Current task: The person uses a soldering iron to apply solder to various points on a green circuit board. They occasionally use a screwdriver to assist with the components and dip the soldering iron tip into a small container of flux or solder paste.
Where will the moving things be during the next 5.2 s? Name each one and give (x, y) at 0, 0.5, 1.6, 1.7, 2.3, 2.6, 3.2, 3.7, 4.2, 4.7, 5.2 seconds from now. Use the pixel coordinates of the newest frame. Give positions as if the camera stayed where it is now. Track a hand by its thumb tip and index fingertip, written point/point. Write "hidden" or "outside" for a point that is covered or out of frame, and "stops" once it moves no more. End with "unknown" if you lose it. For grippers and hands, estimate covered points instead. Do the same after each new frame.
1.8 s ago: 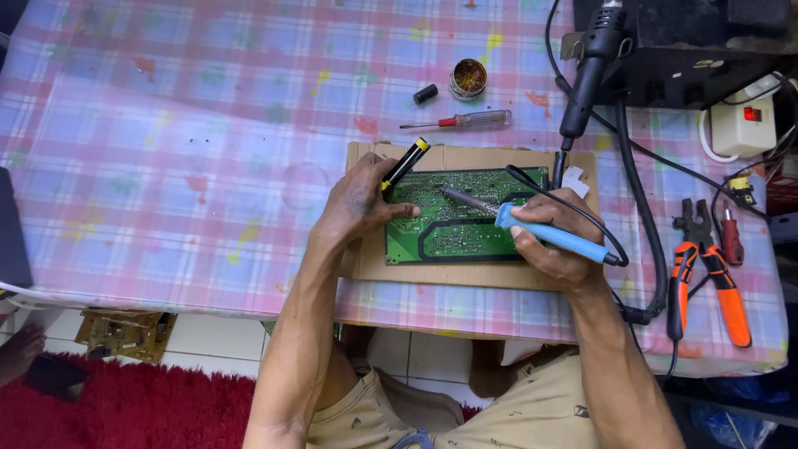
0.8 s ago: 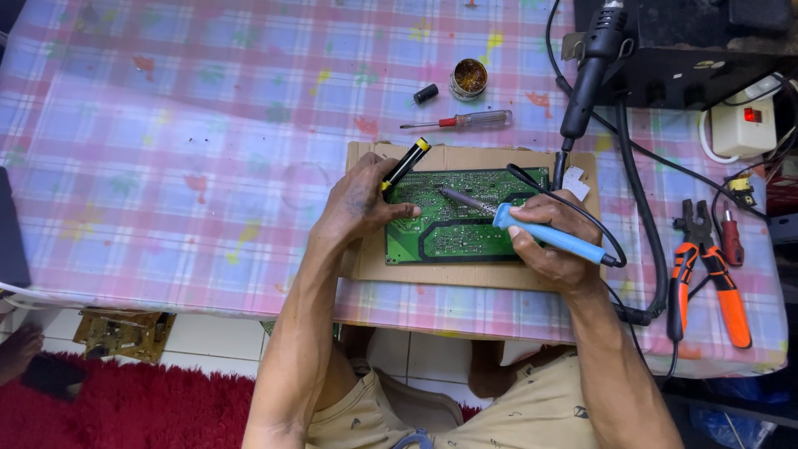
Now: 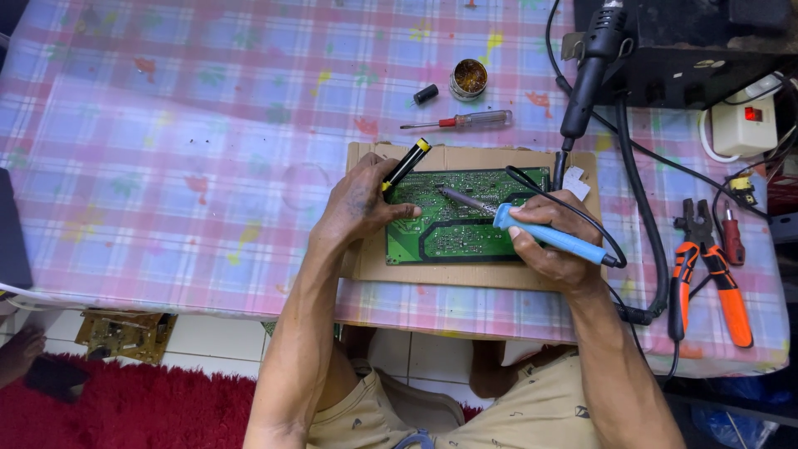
blue soldering iron: (536, 229) (534, 231) (531, 233) (531, 232) (529, 234) (529, 233) (537, 230) (537, 229) (550, 211) (549, 207) (544, 171)
right hand: (512, 223)/(514, 215) (510, 223)/(513, 218) (509, 225)/(510, 219) (510, 226)/(511, 220) (507, 226)/(508, 219) (507, 228)/(508, 219) (516, 224)/(518, 215) (514, 224)/(518, 214) (533, 203)/(534, 197) (527, 205)/(531, 195) (526, 157)/(526, 159)

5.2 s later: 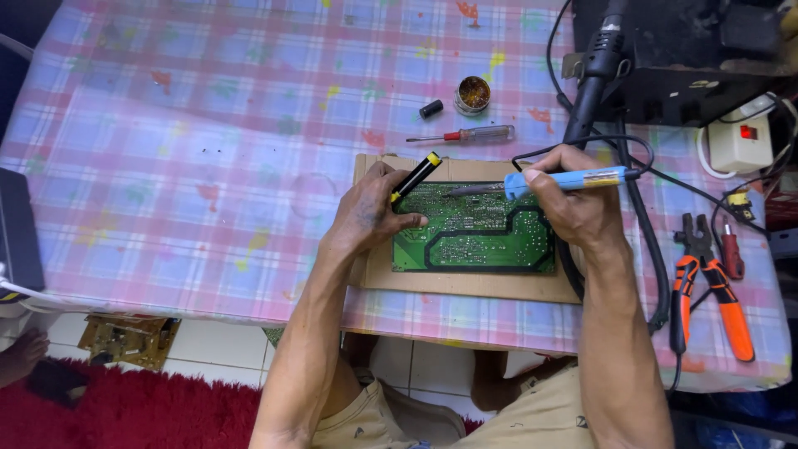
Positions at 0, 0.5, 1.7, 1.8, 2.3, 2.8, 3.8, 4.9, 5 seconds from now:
right hand: (528, 169)/(528, 170) (533, 180)/(537, 166) (529, 191)/(528, 180) stops

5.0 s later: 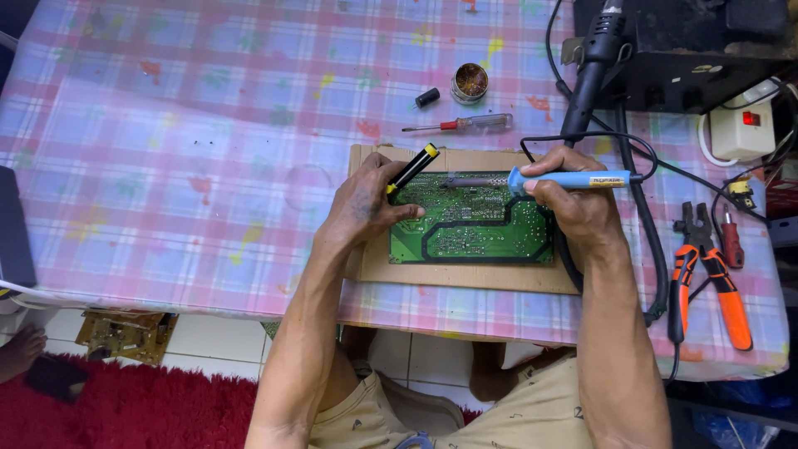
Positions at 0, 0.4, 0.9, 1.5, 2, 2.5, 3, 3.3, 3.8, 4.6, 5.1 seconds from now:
blue soldering iron: (545, 181) (545, 186) (549, 179) (553, 182) (553, 182) (546, 196) (548, 190) (539, 195) (537, 196) (545, 194) (572, 181)
black and yellow desoldering pump: (401, 178) (402, 180) (401, 179) (402, 179) (401, 179) (401, 179) (402, 178) (401, 178) (395, 179) (381, 126) (358, 177)
left hand: (422, 213)/(411, 176) (422, 215)/(412, 174) (421, 214)/(412, 174) (420, 214)/(412, 173) (420, 213)/(412, 175) (421, 214)/(412, 175) (420, 215)/(412, 175) (421, 214)/(411, 175) (424, 212)/(402, 168) (395, 154)/(387, 135) (435, 129)/(434, 125)
right hand: (526, 181)/(524, 171) (526, 186)/(524, 175) (533, 180)/(528, 170) (535, 182)/(533, 171) (534, 183)/(532, 173) (526, 200)/(524, 185) (528, 190)/(527, 175) (518, 198)/(517, 184) (516, 196)/(517, 187) (521, 194)/(522, 182) (553, 178)/(550, 172)

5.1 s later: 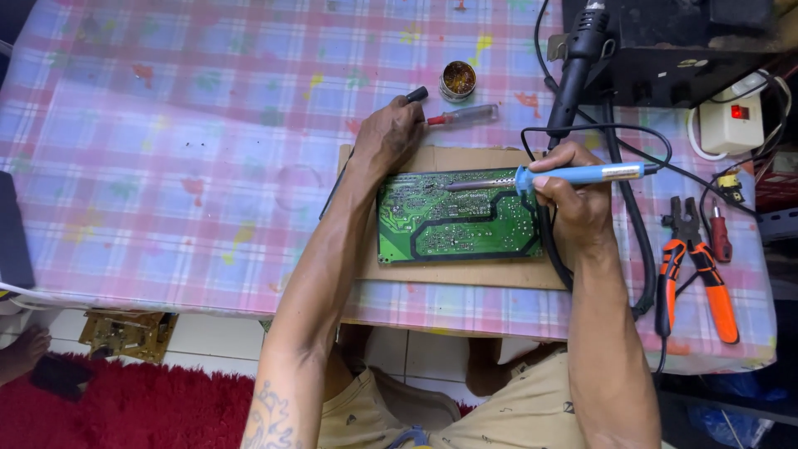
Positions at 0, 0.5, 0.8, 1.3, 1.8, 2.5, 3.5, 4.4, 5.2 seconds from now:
blue soldering iron: (554, 177) (550, 165) (540, 169) (537, 168) (558, 176) (571, 195) (562, 201) (554, 208) (555, 212)
clear and red screwdriver: (449, 118) (355, 123) (356, 145) (355, 151) (354, 157) (353, 170) (346, 172) (349, 167) (352, 173)
left hand: (422, 126)/(421, 123) (391, 151)/(388, 149) (390, 168)/(383, 169) (395, 165)/(392, 165) (396, 166)/(393, 164) (401, 172)/(396, 170) (393, 173)/(388, 173) (396, 165)/(391, 169) (402, 172)/(393, 177)
right hand: (535, 175)/(532, 168) (537, 161)/(534, 159) (524, 165)/(523, 163) (527, 163)/(525, 158) (550, 169)/(549, 162) (566, 185)/(568, 184) (561, 197)/(566, 195) (548, 200)/(552, 202) (550, 206)/(553, 206)

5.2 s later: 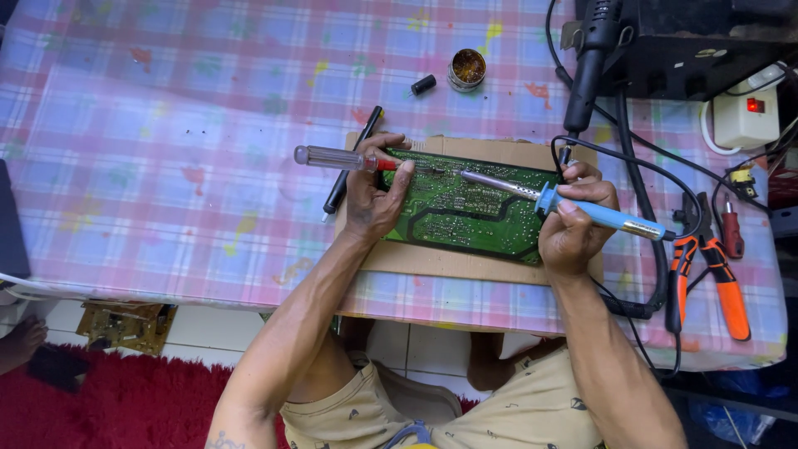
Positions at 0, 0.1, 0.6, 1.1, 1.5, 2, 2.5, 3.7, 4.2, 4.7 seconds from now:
blue soldering iron: (570, 206) (570, 207) (568, 210) (564, 209) (558, 209) (554, 209) (552, 214) (548, 215) stops
right hand: (564, 199)/(567, 200) (564, 199)/(566, 199) (560, 204)/(561, 202) (555, 203)/(557, 202) (548, 203)/(549, 201) (545, 204)/(545, 201) (542, 211)/(542, 206) (539, 210)/(537, 204) stops

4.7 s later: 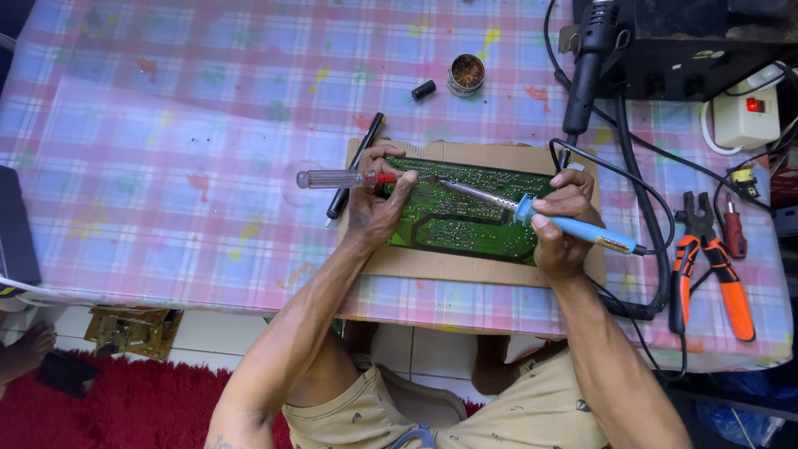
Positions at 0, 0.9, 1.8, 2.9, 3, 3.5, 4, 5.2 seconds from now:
blue soldering iron: (546, 218) (545, 218) (554, 217) (552, 217) (551, 218) (549, 217) (555, 217) (561, 210)
right hand: (536, 216)/(534, 209) (535, 217)/(533, 210) (546, 211)/(544, 206) (542, 214)/(543, 207) (542, 215)/(542, 209) (540, 213)/(538, 207) (545, 212)/(544, 207) (553, 206)/(554, 202)

